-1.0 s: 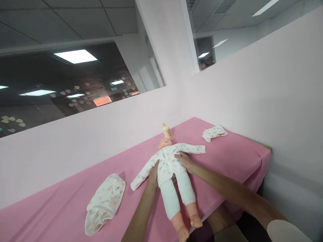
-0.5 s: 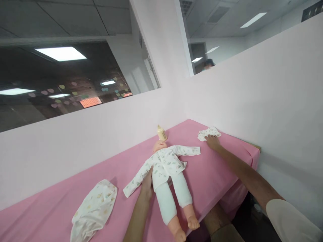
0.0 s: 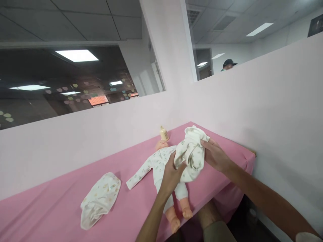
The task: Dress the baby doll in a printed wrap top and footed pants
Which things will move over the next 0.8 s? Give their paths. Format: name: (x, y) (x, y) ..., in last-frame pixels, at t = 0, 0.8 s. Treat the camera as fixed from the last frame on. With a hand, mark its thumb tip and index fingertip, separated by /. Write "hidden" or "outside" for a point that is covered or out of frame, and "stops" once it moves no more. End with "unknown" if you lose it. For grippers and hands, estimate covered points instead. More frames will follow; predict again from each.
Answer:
left hand: (186, 160)/(181, 150) (175, 232)/(155, 221)
right hand: (200, 140)/(192, 138) (208, 214)/(212, 220)

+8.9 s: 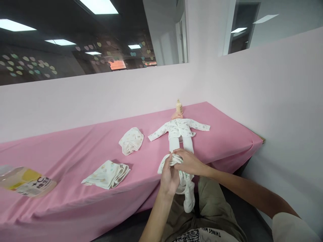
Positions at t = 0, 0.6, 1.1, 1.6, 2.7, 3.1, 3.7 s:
white printed footed pants: (184, 177) (181, 175) (183, 172) (181, 170) (180, 170) (180, 173) (181, 158)
left hand: (173, 154)/(175, 151) (175, 154)/(174, 156) (177, 165)/(175, 159) (172, 161)/(169, 155) (183, 150)/(179, 155) (186, 150)/(185, 150) (175, 140)/(177, 136)
right hand: (176, 166)/(174, 163) (179, 157)/(179, 156) (178, 147)/(177, 145) (177, 145)/(179, 146) (201, 161)/(200, 161) (189, 180)/(188, 181) (197, 185)/(193, 179)

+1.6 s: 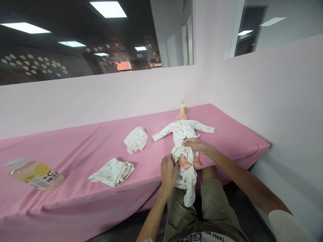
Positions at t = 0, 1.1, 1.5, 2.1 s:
white printed footed pants: (185, 171) (184, 171) (185, 175) (186, 159)
left hand: (176, 162)/(173, 155) (188, 151)/(183, 156) (190, 151)/(189, 151) (180, 141)/(182, 137)
right hand: (182, 145)/(184, 147) (206, 163)/(205, 162) (192, 182)/(192, 182) (202, 186)/(197, 181)

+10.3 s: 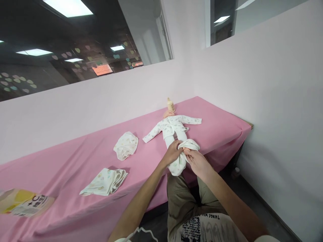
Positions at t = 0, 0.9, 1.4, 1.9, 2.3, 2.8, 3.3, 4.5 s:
white printed footed pants: (181, 159) (182, 157) (176, 156) (175, 156) (177, 157) (175, 154) (179, 154) (180, 151)
left hand: (183, 148)/(185, 145) (174, 170)/(174, 154) (169, 147)/(170, 148) (166, 146)/(165, 146) (173, 165)/(169, 152) (171, 156)/(167, 147) (166, 158)/(165, 147) (163, 140)/(162, 141)

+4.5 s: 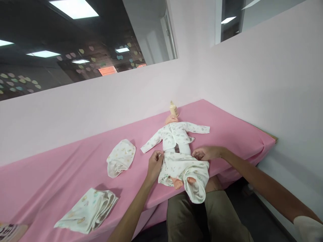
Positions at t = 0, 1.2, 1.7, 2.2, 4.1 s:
white printed footed pants: (185, 171) (180, 166) stops
left hand: (164, 154)/(164, 156) (162, 130)/(168, 130) stops
right hand: (200, 166)/(192, 162) (188, 144)/(188, 147) (184, 132)/(182, 129) (170, 142)/(171, 144) (189, 143)/(185, 140)

